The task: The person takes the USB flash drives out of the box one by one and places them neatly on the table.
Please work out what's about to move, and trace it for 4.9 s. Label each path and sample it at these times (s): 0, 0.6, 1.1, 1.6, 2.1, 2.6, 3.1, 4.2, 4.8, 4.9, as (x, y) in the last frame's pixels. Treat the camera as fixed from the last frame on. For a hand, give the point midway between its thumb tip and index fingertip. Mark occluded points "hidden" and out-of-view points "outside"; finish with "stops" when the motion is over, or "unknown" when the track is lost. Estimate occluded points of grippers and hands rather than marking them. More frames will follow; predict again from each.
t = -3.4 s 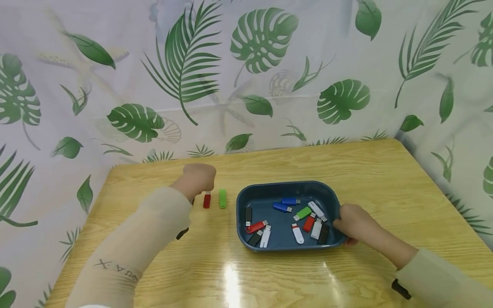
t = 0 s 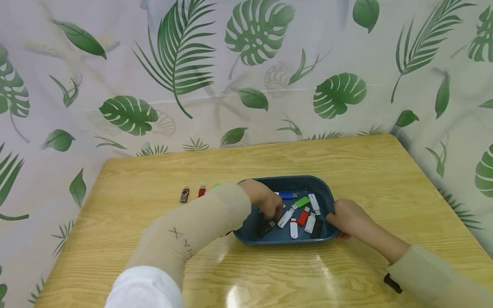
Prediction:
slim black USB drive: hidden hidden (262, 207) (261, 209) (259, 207) (256, 206) (253, 204) (190, 188) (167, 195) (166, 196)
left hand: (278, 215) (264, 229) (272, 205) (273, 198) (270, 201) (267, 208) (265, 200) (201, 185) (181, 188) (181, 189)

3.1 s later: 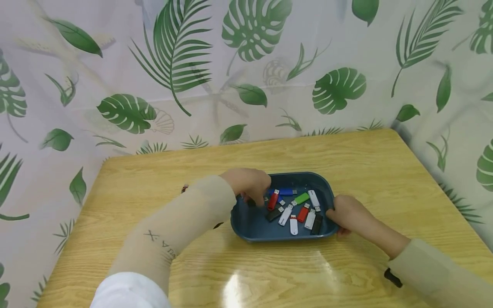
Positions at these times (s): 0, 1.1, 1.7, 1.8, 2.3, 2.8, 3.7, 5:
slim black USB drive: (253, 201) (189, 186) (166, 193) (165, 194) (167, 196) (168, 195) hidden (166, 193)
left hand: (264, 197) (201, 183) (181, 186) (180, 187) (180, 189) (184, 184) (216, 180) (265, 182)

